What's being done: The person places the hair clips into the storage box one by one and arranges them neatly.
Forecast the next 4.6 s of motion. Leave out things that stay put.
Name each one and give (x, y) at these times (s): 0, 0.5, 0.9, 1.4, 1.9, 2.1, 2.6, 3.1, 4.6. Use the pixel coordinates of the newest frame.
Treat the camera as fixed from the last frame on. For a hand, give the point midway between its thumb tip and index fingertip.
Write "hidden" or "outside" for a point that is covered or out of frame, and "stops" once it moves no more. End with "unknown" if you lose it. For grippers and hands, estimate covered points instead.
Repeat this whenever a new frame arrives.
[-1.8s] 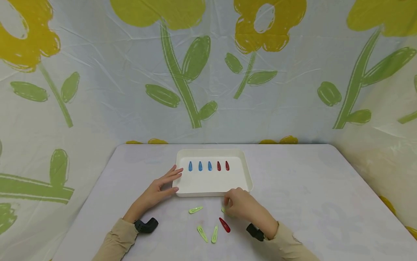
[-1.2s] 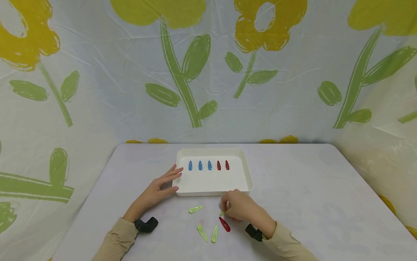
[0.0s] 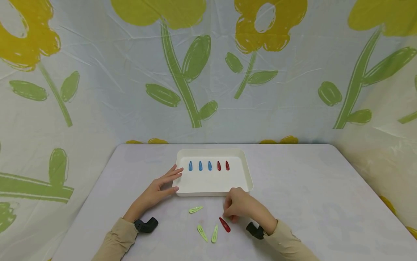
light green hair clip: hidden (229, 217) (224, 213) (218, 203) (209, 187) (204, 181) (197, 166) (193, 162) (189, 178)
right hand: (227, 218) (226, 216) (222, 210) (215, 200) (207, 184) (203, 178) (196, 163) (193, 159) (190, 175)

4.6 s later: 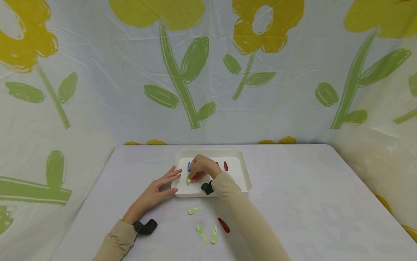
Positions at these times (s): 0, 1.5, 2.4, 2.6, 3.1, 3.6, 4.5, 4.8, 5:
right hand: (189, 176) (190, 179) (197, 171) (198, 171) (201, 184) (208, 213) (215, 235) stops

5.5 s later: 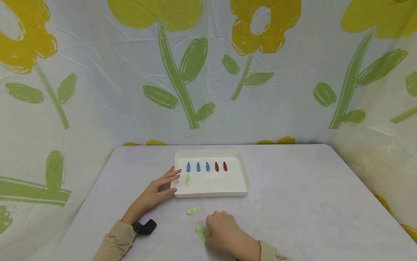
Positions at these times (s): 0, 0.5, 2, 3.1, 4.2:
light green hair clip: hidden hidden (201, 206) (199, 173) (197, 164)
right hand: (215, 237) (215, 235) (204, 211) (199, 175) (199, 162)

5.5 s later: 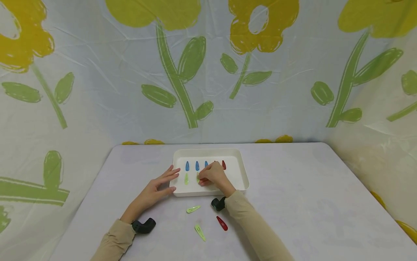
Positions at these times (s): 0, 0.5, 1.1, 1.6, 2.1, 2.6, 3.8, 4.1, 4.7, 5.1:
right hand: (198, 178) (198, 178) (198, 179) (200, 178) (203, 174) (208, 174) (198, 232) (199, 235) (198, 238) (202, 240)

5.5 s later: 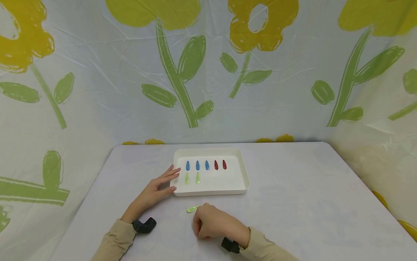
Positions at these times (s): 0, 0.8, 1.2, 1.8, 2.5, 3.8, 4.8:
light green hair clip: hidden hidden hidden (193, 203) (194, 173) (207, 164) (208, 176)
right hand: (200, 240) (194, 232) (193, 224) (193, 206) (197, 184) (208, 165) (209, 176)

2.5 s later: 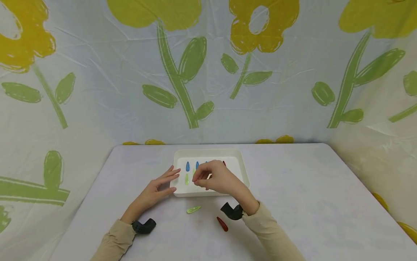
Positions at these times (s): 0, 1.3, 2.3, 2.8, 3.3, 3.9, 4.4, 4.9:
light green hair clip: (194, 173) (207, 165) (208, 177) stops
right hand: (197, 184) (208, 166) (209, 177) (209, 178) (208, 178) (209, 179) (210, 180) (210, 182)

